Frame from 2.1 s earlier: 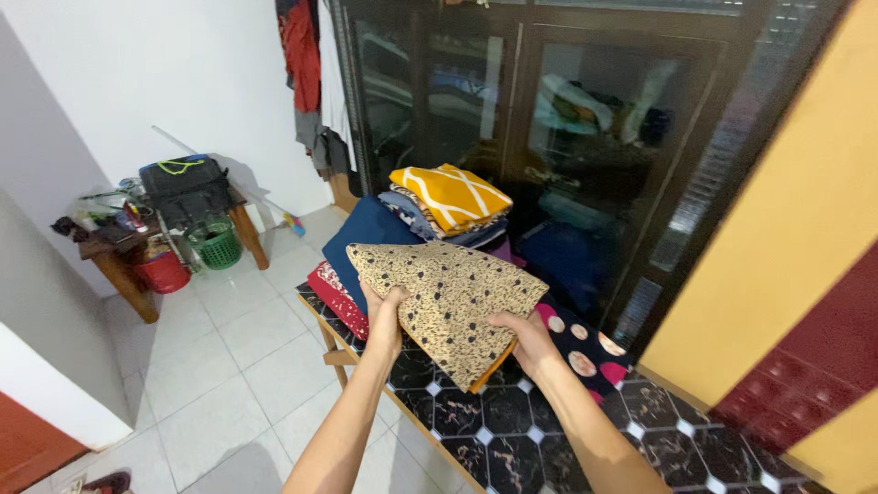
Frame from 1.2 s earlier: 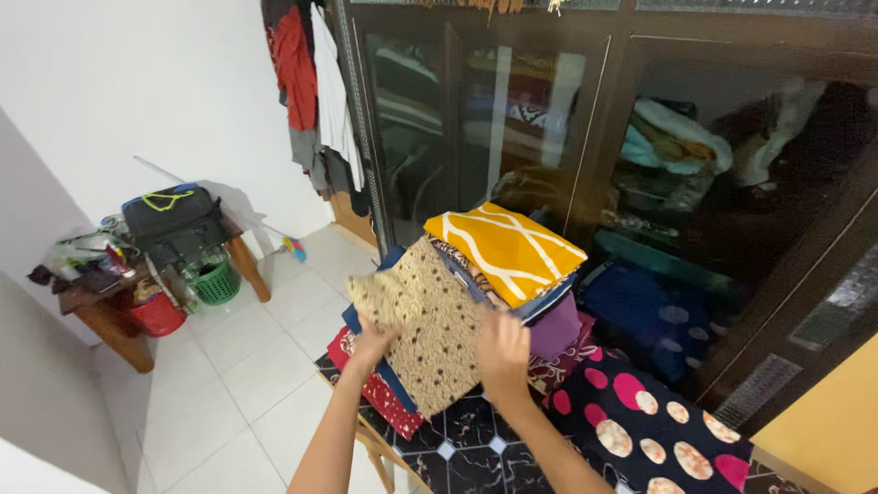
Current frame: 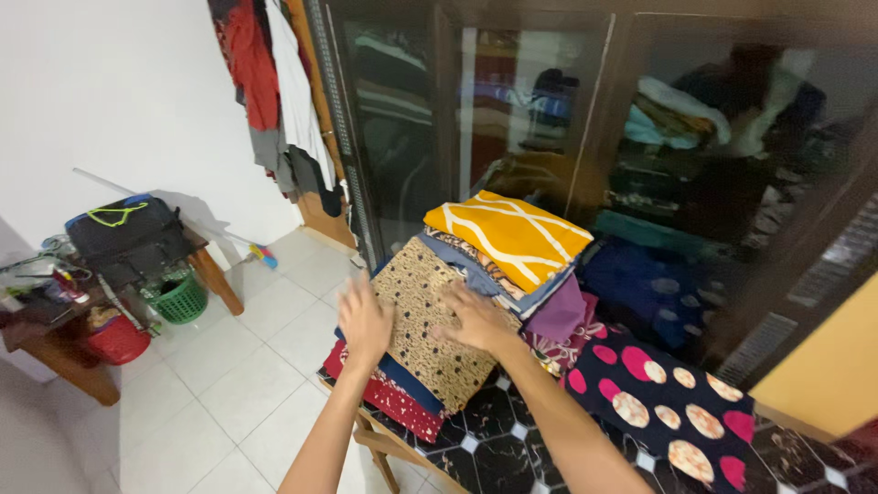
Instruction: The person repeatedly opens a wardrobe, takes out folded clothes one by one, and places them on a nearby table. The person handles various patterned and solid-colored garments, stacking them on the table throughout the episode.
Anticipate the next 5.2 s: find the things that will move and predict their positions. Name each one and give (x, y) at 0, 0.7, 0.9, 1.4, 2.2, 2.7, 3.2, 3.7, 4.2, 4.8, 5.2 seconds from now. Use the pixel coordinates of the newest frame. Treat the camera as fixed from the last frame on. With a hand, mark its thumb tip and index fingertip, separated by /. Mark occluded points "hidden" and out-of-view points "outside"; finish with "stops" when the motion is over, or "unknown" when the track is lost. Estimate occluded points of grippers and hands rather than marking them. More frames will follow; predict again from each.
left hand: (389, 306)/(361, 274) (625, 289)/(610, 221) (792, 353)/(767, 270) outside outside outside outside outside outside outside outside
right hand: (433, 334)/(439, 292) (704, 334)/(730, 251) outside outside outside outside outside outside outside outside outside

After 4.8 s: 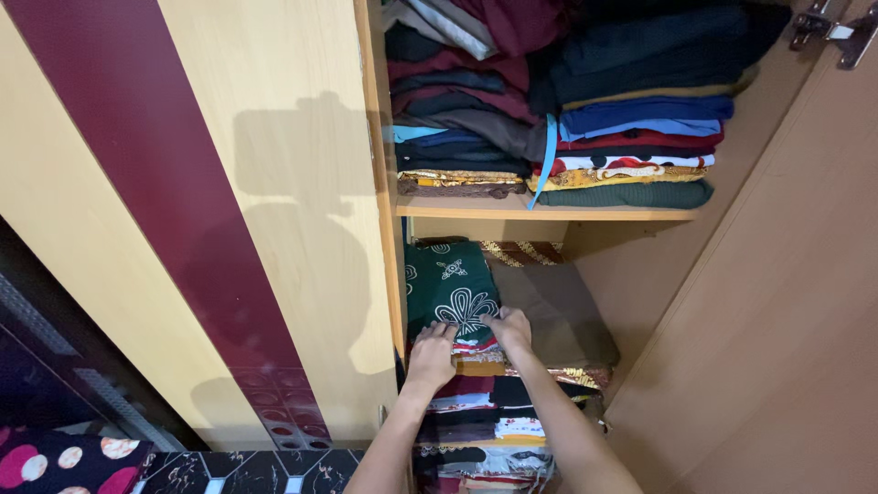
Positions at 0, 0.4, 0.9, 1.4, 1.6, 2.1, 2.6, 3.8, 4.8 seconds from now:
dark green cloth with white flowers: (450, 288) (450, 288) (451, 285) (452, 289) (452, 285) (491, 349) (516, 473) (3, 493) (18, 491)
left hand: (448, 356)/(453, 325) (451, 356)/(455, 324) (447, 357)/(452, 317) (451, 369)/(448, 340) (442, 368)/(448, 361) (414, 332)/(453, 332) (433, 457)/(438, 431) outside outside
right hand: (482, 318)/(497, 326) (487, 305)/(498, 317) (473, 305)/(477, 306) (475, 312)/(475, 312) (476, 299)/(474, 299) (553, 339)/(544, 333) (622, 481)/(605, 463) (72, 492)/(95, 450) (84, 422)/(116, 358)

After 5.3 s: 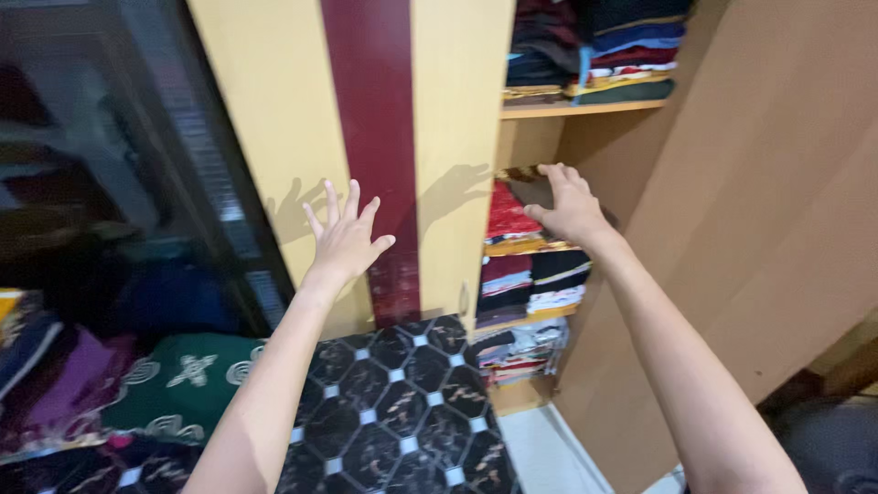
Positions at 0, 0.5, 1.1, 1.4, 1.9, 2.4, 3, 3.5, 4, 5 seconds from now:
plain brown folded garment: (536, 193) (536, 193) (536, 193) (536, 193) (536, 193) (536, 193) (577, 223) (593, 237) (647, 259) (313, 306)
left hand: (392, 243)/(374, 199) (557, 217)/(545, 179) (598, 215)/(587, 185) (588, 227)/(579, 199) (570, 242)/(575, 207) (568, 237)/(570, 211) (582, 221)/(577, 216) (553, 236)/(560, 255) (586, 251)/(581, 245) (215, 317)/(199, 292)
right hand: (528, 211)/(546, 165) (692, 190)/(711, 146) (670, 214)/(686, 179) (625, 232)/(630, 214) (598, 257)/(595, 250) (585, 256)/(578, 255) (589, 225)/(588, 226) (619, 232)/(619, 227) (706, 252)/(687, 254) (367, 303)/(359, 293)

